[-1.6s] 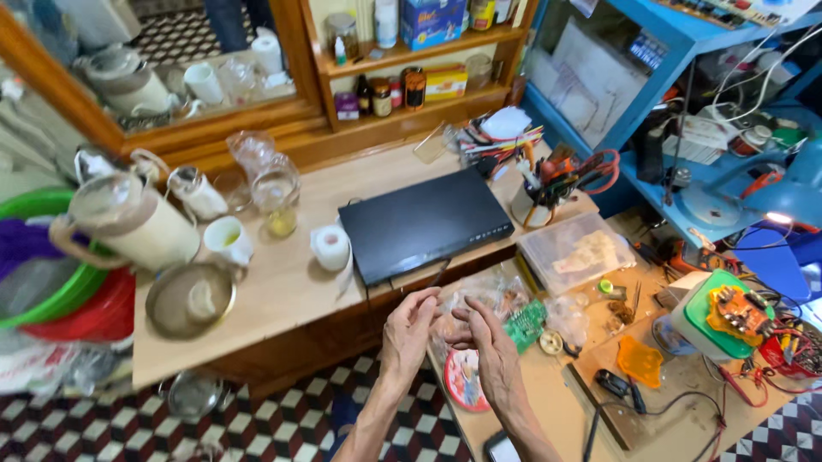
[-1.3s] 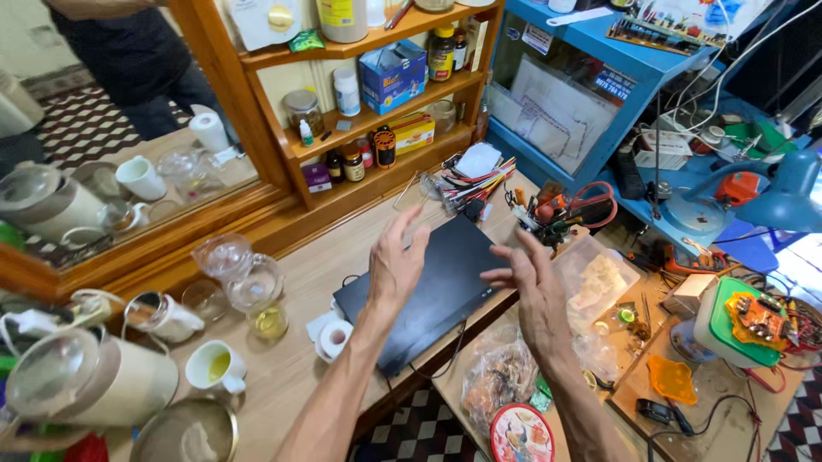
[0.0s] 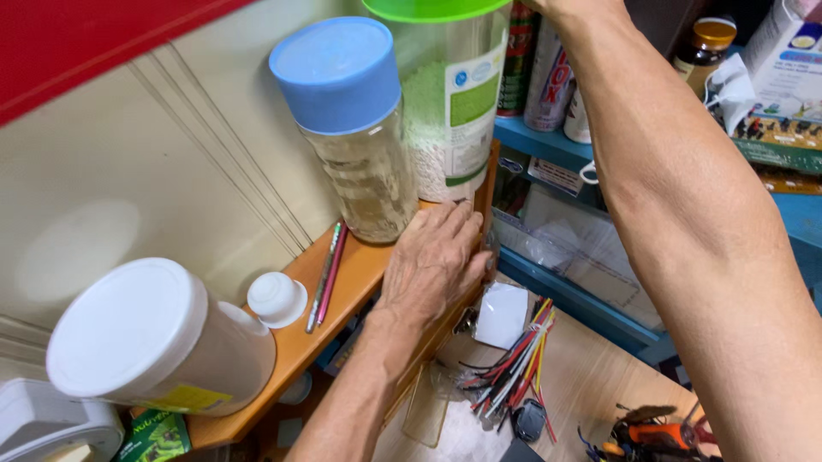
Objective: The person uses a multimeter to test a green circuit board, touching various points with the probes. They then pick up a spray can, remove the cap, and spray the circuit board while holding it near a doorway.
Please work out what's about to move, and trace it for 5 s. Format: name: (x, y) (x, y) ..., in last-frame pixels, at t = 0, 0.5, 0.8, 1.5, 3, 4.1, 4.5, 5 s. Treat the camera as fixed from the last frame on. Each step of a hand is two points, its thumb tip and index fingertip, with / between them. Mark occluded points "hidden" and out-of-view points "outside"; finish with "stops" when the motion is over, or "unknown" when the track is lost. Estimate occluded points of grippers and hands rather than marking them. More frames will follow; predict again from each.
green RP7 spray can: (516, 64) (510, 61) (508, 70) outside hidden hidden outside outside
left hand: (482, 256)/(474, 214) (485, 255)/(472, 215) (486, 256)/(472, 215) (494, 267)/(477, 234) unknown
right hand: (501, 23)/(515, 24) (495, 11)/outside (486, 16)/outside outside unknown

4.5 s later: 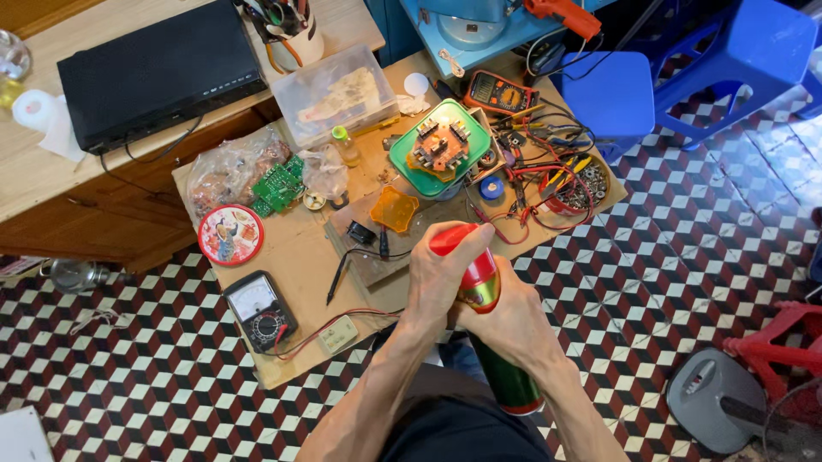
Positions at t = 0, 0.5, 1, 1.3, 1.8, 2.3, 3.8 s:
green RP7 spray can: (495, 336) (458, 303) (448, 261) (442, 245) (478, 209) (532, 210) (603, 293)
red plastic cap: (465, 254) (422, 230) (300, 255) (294, 259) (313, 254) stops
left hand: (486, 236)/(475, 229) (423, 204)/(427, 208) (289, 232)/(295, 254) (311, 248)/(276, 257) (446, 266)/(429, 214) (504, 253)/(539, 252) (440, 157)/(411, 149)
right hand: (454, 307)/(477, 265) (419, 280)/(425, 248) (415, 255)/(419, 210) (416, 238)/(423, 202) (460, 185)/(484, 163) (557, 156)/(583, 117) (659, 226)/(641, 214)

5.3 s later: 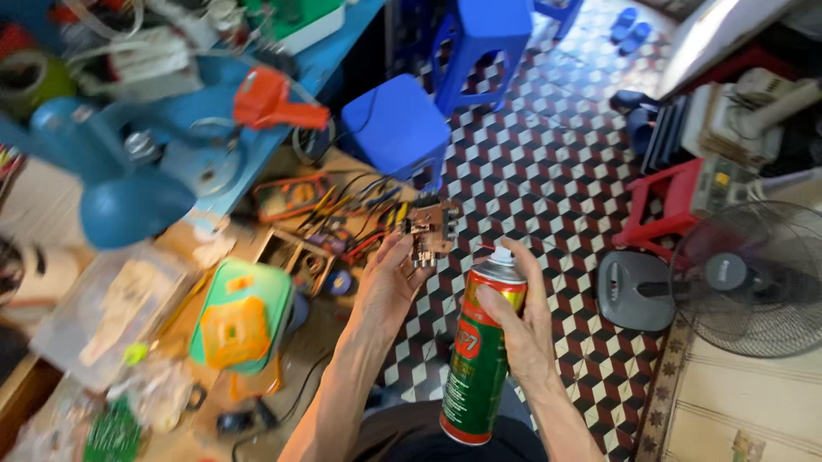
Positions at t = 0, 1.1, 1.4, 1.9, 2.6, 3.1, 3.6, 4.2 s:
green RP7 spray can: (482, 349) (761, 18) outside outside outside outside outside outside
brown circuit board with switches: (430, 230) outside outside outside outside stops
left hand: (406, 238)/(408, 231) outside outside outside outside outside outside outside
right hand: (486, 292)/(505, 244) outside outside outside outside outside outside outside

